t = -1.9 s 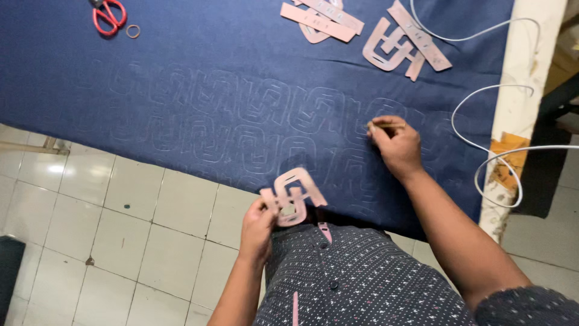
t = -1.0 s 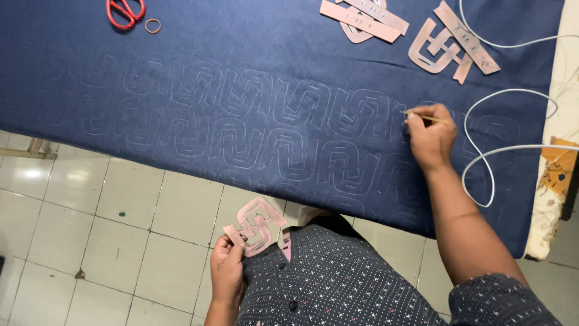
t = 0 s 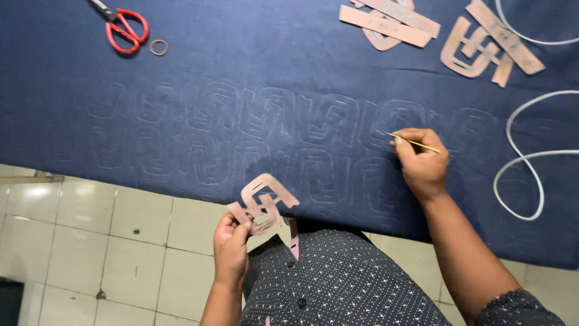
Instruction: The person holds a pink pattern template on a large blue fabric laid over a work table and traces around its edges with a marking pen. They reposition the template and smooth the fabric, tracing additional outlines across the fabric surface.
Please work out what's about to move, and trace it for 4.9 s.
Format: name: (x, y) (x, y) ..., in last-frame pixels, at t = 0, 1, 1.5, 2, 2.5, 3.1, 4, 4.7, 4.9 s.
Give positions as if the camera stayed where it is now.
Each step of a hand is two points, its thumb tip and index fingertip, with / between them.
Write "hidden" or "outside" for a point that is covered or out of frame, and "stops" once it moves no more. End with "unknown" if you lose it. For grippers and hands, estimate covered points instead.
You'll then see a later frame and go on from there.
pink interlocking pattern template: (263, 204) (208, 163) (202, 155) (180, 145) (127, 137) (133, 139) (58, 114) (28, 102) (30, 102)
thin yellow marking pen: (413, 142) (318, 109) (308, 140) (309, 139) (229, 120) (199, 97) (189, 127) (143, 100) (127, 118)
left hand: (247, 222)/(248, 210) (188, 175)/(192, 166) (182, 166)/(187, 159) (159, 155)/(164, 149) (112, 149)/(113, 143) (113, 152)/(119, 147) (36, 118)/(20, 107) (3, 102)/outside (8, 103)/outside
right hand: (400, 140)/(402, 137) (310, 106)/(311, 103) (299, 135)/(300, 133) (300, 135)/(301, 133) (219, 118)/(221, 116) (192, 94)/(195, 93) (182, 123)/(184, 121) (135, 97)/(138, 94) (120, 114)/(124, 112)

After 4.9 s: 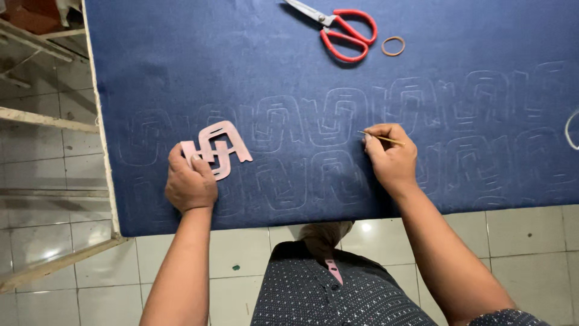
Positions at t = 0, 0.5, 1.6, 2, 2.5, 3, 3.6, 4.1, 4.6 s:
pink interlocking pattern template: (216, 150) (219, 151) (218, 149) (220, 150) (194, 201) (188, 195) (184, 194) stops
thin yellow marking pen: (382, 138) (329, 107) (322, 142) (326, 142) (265, 144) (214, 128) (198, 122) (192, 145) (190, 148)
left hand: (196, 158)/(178, 145) (198, 158)/(179, 144) (201, 156)/(175, 142) (203, 157)/(178, 143) (181, 198)/(167, 181) (181, 195)/(166, 179) stops
right hand: (370, 135)/(371, 132) (317, 106)/(318, 102) (310, 141)/(311, 136) (314, 141)/(314, 136) (253, 147)/(251, 142) (204, 130)/(202, 125) (188, 123)/(187, 118) (184, 149)/(181, 144) (183, 151)/(180, 147)

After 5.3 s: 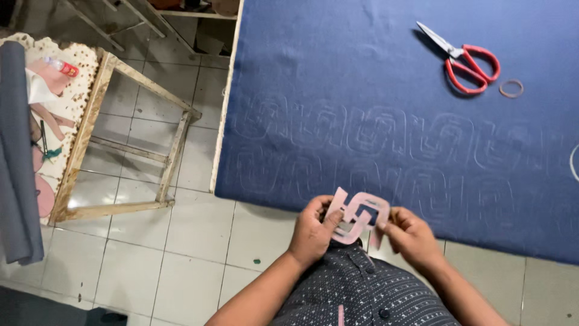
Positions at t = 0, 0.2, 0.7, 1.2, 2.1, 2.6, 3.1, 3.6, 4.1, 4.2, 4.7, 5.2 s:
pink interlocking pattern template: (356, 217) (426, 198) (460, 197) (461, 195) (460, 194) (457, 185) (447, 167) (443, 165) (453, 165) (458, 164) outside (554, 188)
thin yellow marking pen: (395, 167) (423, 178) (494, 204) (501, 201) (498, 203) (483, 203) outside outside hidden hidden hidden hidden
large blue fabric: (516, 104) (516, 104) (512, 117) (476, 145) (554, 77) stops
left hand: (337, 214)/(338, 204) (308, 227)/(306, 225) (266, 209)/(263, 196) (249, 265)/(252, 243) (225, 241)/(212, 239) (331, 196)/(335, 182) (406, 201)/(418, 171) (441, 182)/(434, 150) (458, 164)/(457, 168) (463, 162)/(464, 159) outside outside
right hand: (380, 221)/(377, 219) (448, 212)/(445, 209) (480, 207)/(481, 200) (481, 207)/(482, 203) (481, 205)/(479, 202) (471, 196)/(480, 190) (544, 251)/(541, 243) outside outside outside outside outside

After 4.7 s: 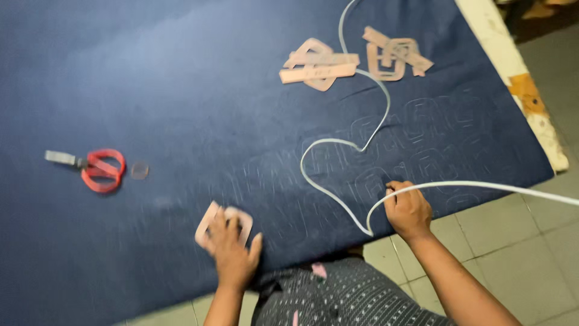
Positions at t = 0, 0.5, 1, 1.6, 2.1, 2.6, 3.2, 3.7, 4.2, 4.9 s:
pink interlocking pattern template: (223, 228) (205, 231) (158, 240) (158, 240) (158, 240) (152, 239) stops
left hand: (258, 236)/(233, 215) (231, 236)/(212, 217) (49, 285)/(22, 283) (30, 267)/(0, 268) (114, 243)/(97, 229) (164, 234)/(156, 215) (224, 225)/(215, 202) (224, 224)/(211, 200) stops
right hand: (390, 190)/(392, 184) (371, 215)/(372, 210) (333, 200)/(335, 198) (335, 203)/(337, 202) (340, 206)/(341, 204) (332, 204)/(336, 203) (321, 208)/(325, 202) (325, 190)/(322, 178) (408, 151)/(414, 137) (389, 131)/(395, 116)

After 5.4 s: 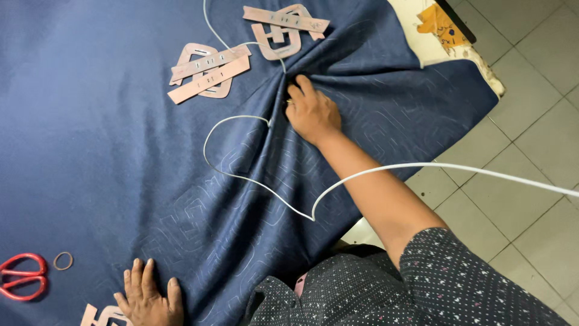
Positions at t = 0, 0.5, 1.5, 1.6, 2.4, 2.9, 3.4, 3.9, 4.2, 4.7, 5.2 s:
thin yellow marking pen: (289, 101) (280, 96) hidden hidden hidden (354, 160) (330, 123) (330, 124) (331, 125) (330, 125) (324, 121)
large blue fabric: (154, 163) (152, 158) (145, 158) (137, 159) stops
right hand: (290, 104)/(290, 89) (282, 97)/(280, 83) (340, 135)/(341, 119) (348, 140)/(348, 126) outside (342, 167)/(350, 164) (322, 124)/(336, 131) (323, 124)/(336, 132) (322, 123)/(336, 132) (322, 123)/(335, 131) (317, 119)/(329, 125)

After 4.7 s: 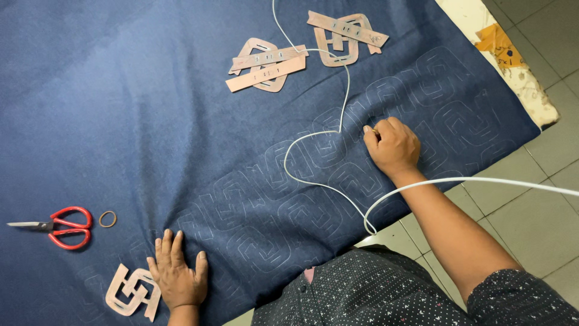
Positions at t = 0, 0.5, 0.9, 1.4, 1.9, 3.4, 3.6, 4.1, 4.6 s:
thin yellow marking pen: (375, 131) (369, 127) (349, 111) (345, 107) hidden hidden (301, 215) (313, 200) hidden
large blue fabric: (185, 140) (186, 140) (189, 140) (187, 137) (184, 139) (169, 152) (167, 151) (172, 149) (172, 149)
left hand: (203, 253)/(178, 232) (203, 253)/(178, 232) (204, 253)/(179, 232) (203, 253)/(179, 232) (204, 252)/(178, 233) outside/(87, 322) outside/(84, 324) outside outside
right hand: (367, 129)/(379, 138) (363, 124)/(374, 131) (342, 108)/(354, 113) (339, 105)/(350, 110) (362, 128)/(373, 130) (292, 217)/(295, 203) (292, 215)/(298, 205) (308, 205)/(313, 193) (292, 212)/(296, 201)

